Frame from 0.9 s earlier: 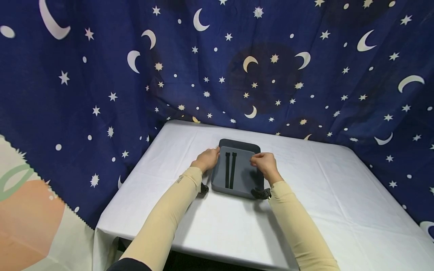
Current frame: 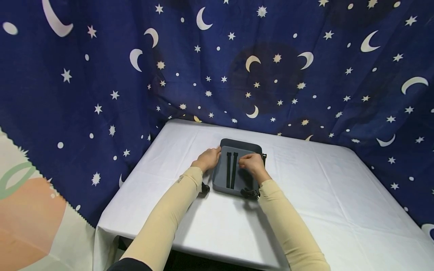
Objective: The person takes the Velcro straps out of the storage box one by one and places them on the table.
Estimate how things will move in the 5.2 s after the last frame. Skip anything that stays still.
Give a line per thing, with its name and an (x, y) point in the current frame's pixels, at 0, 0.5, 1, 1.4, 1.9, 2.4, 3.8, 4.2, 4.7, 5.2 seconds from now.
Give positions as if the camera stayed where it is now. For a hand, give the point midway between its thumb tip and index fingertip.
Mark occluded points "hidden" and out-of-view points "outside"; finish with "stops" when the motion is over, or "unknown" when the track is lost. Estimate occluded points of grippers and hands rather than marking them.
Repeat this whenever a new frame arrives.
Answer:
black Velcro strap: (229, 170) (229, 170) (229, 170) (229, 170) (229, 170) (229, 170) (222, 169) stops
right hand: (247, 162) (241, 165) (239, 166) (239, 166) (237, 166) (237, 168) (230, 170) (228, 171) (226, 170) (226, 168)

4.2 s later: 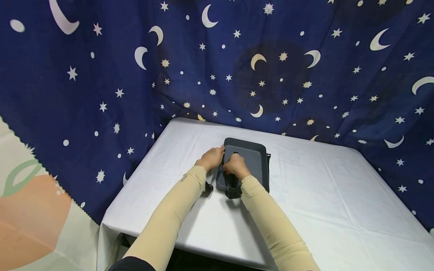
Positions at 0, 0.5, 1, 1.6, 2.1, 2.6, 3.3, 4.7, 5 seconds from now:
black Velcro strap: (224, 168) (222, 167) (223, 167) (228, 165) (229, 163) (232, 162) (237, 160) (248, 161) (252, 162)
right hand: (232, 170) (230, 170) (230, 168) (235, 164) (238, 161) (241, 160) (246, 160) (257, 160) (260, 161)

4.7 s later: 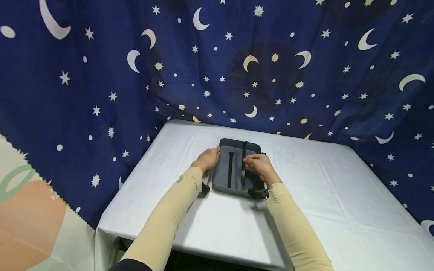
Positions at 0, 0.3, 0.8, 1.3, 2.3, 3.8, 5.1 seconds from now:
black Velcro strap: (243, 161) (247, 161) (250, 161) (254, 161) (261, 162) (269, 171) (268, 174)
right hand: (252, 159) (254, 160) (258, 160) (262, 159) (270, 161) (277, 170) (276, 174)

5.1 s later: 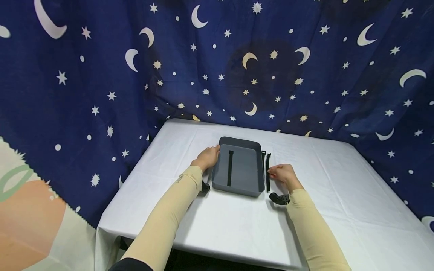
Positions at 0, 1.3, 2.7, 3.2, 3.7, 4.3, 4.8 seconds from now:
right hand: (276, 172) (276, 172) (277, 172) (278, 171) (279, 169) (276, 159) (261, 154)

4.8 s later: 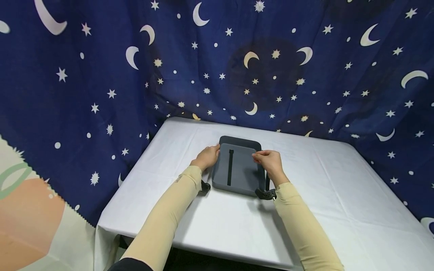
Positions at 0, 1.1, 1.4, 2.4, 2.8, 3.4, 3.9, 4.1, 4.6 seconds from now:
right hand: (261, 154) (249, 159) (247, 161) (241, 166) (239, 166) (237, 165) (234, 165) stops

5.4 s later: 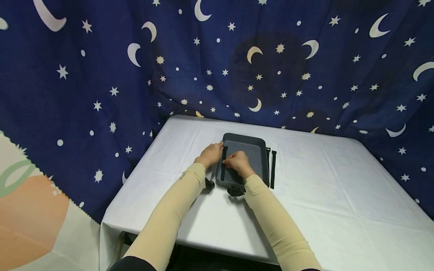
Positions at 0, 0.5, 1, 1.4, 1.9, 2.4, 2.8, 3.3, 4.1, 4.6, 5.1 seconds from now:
black Velcro strap: (224, 163) (223, 163) (222, 163) (221, 162) (221, 162) (221, 162) (221, 163) (224, 163) (226, 161) (228, 160) (233, 159)
right hand: (231, 162) (230, 162) (229, 162) (228, 162) (228, 162) (229, 163) (229, 163) (231, 162) (234, 157) (237, 156) (240, 155)

